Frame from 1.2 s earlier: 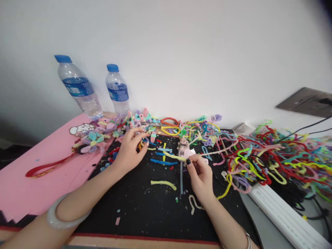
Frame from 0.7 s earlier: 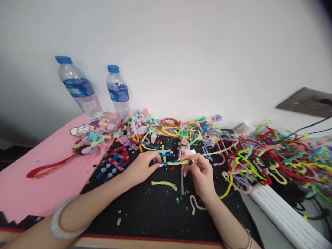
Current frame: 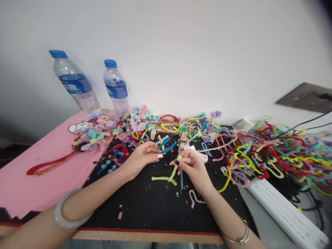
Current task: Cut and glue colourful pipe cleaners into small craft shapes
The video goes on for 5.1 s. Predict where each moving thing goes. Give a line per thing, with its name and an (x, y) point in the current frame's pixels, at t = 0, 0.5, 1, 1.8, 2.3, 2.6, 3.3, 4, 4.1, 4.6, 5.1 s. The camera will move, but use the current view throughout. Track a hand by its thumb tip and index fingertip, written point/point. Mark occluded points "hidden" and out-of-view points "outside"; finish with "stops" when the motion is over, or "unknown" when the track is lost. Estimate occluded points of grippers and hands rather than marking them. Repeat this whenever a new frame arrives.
pale yellow pipe cleaner piece: (175, 169) (173, 169) (165, 172) (156, 147) (156, 154) (158, 157) stops
blue and yellow pipe cleaner craft: (163, 145) (163, 147) (161, 151) (163, 163) stops
pink hot glue gun: (188, 149) (188, 149) (188, 149) (186, 150) (196, 148) (185, 155) stops
left hand: (162, 155)/(158, 149) (161, 157)/(162, 155) (165, 168)/(166, 165) (155, 149)/(153, 155) (161, 150)/(158, 158) (163, 154)/(161, 162) stops
right hand: (178, 160)/(181, 158) (176, 162)/(177, 160) (171, 163)/(171, 164) (194, 159)/(191, 146) (190, 154)/(188, 148) (182, 162)/(180, 161) (182, 161)/(183, 165) (183, 161)/(181, 162) stops

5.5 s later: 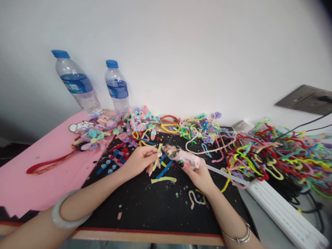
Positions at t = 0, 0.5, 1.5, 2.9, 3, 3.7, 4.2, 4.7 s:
pink hot glue gun: (184, 157) (183, 157) (185, 155) (182, 156) (185, 155) (186, 153) (183, 155) (188, 152)
right hand: (181, 163)/(179, 163) (181, 162)/(179, 162) (182, 161)/(180, 162) (180, 162)/(177, 161) (181, 162)/(178, 160) (183, 160)/(179, 158) (183, 161)/(180, 161) (184, 160)/(180, 155)

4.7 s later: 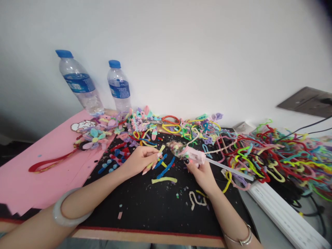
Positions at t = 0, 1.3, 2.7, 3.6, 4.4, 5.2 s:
pale yellow pipe cleaner piece: (157, 157) (155, 158) (156, 157) (156, 156) (152, 149) (147, 142)
blue and yellow pipe cleaner craft: (164, 164) (164, 164) (164, 164) (164, 164) (164, 164) (177, 150)
pink hot glue gun: (189, 153) (185, 156) (186, 156) (183, 162) (188, 149) (191, 152)
left hand: (161, 154)/(155, 165) (161, 152)/(156, 163) (161, 152)/(156, 164) (160, 152)/(155, 163) (157, 145)/(156, 151) (151, 138)/(151, 142)
right hand: (185, 160)/(181, 156) (183, 162)/(179, 158) (184, 162)/(181, 163) (183, 166)/(180, 161) (196, 158)/(194, 144) (175, 160)/(176, 161)

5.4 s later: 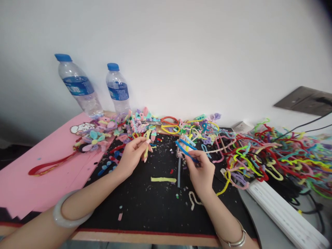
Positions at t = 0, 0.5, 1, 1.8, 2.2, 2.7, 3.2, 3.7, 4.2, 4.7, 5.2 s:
pale yellow pipe cleaner piece: (147, 144) (157, 158) (159, 167) (158, 167) (160, 167) (160, 168) (157, 171) stops
blue and yellow pipe cleaner craft: (186, 146) (187, 144) (175, 149) (174, 150) (173, 152) (173, 152) (170, 154) stops
left hand: (150, 140)/(151, 145) (163, 155)/(163, 158) (167, 162)/(167, 162) (166, 163)/(166, 165) (165, 165)/(166, 166) (166, 164)/(167, 162) stops
right hand: (187, 155)/(189, 155) (193, 154)/(191, 154) (180, 160)/(177, 158) (179, 160)/(177, 160) (178, 160)/(176, 161) (178, 161)/(176, 161) (175, 163)/(174, 164) stops

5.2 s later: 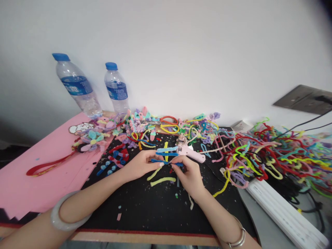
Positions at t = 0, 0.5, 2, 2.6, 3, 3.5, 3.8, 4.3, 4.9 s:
pale yellow pipe cleaner piece: (156, 172) (150, 163) hidden hidden hidden hidden hidden hidden hidden
blue and yellow pipe cleaner craft: (167, 155) (159, 143) (153, 146) stops
pink hot glue gun: (187, 151) (187, 151) (187, 151) (185, 150) (197, 148) (184, 155) stops
pale yellow pipe cleaner piece: (163, 179) (163, 179) (166, 171) (155, 154) (156, 155) (157, 158) stops
left hand: (164, 164)/(164, 161) (159, 152)/(157, 150) (166, 166)/(168, 172) (159, 151)/(162, 154) (160, 152)/(166, 153) (163, 156)/(168, 161) stops
right hand: (173, 164)/(171, 164) (173, 166)/(174, 157) (167, 171)/(167, 172) (190, 157)/(191, 147) (192, 152)/(191, 145) (182, 161)/(181, 163) stops

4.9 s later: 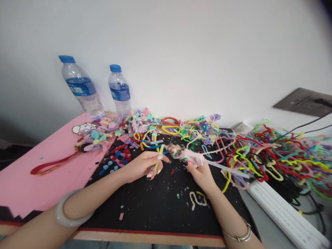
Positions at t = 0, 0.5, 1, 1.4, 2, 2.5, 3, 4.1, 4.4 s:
right hand: (185, 161)/(184, 164) (184, 161)/(181, 162) (185, 161)/(181, 159) (184, 161)/(181, 158) (184, 162)/(181, 160) (184, 162)/(182, 161) (185, 161)/(183, 161) (184, 160)/(183, 160) (186, 158)/(185, 162)

